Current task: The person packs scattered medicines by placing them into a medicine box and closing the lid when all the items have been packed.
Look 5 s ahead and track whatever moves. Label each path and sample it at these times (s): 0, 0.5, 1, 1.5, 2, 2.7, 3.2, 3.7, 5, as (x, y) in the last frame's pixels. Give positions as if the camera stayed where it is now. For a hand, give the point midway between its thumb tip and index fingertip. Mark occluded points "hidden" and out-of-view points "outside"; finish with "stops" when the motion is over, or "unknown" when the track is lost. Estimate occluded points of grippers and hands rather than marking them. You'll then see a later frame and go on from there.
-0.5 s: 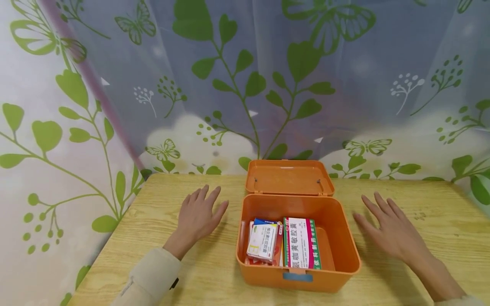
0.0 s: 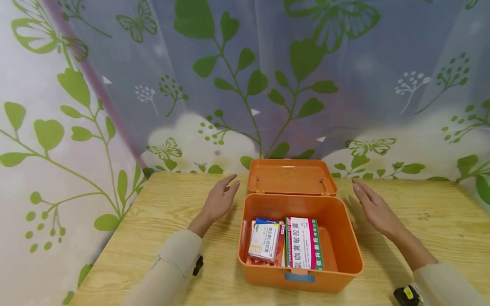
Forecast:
orange medicine box lid: (292, 177) (292, 177) (292, 176) (291, 167) (292, 156) (297, 160) (303, 177) (304, 203) (302, 230)
left hand: (238, 177) (243, 172) (252, 171) (251, 162) (247, 148) (242, 153) (240, 174) (239, 194) (259, 251)
right hand: (348, 182) (337, 174) (328, 170) (329, 160) (338, 146) (351, 155) (362, 181) (365, 204) (353, 247)

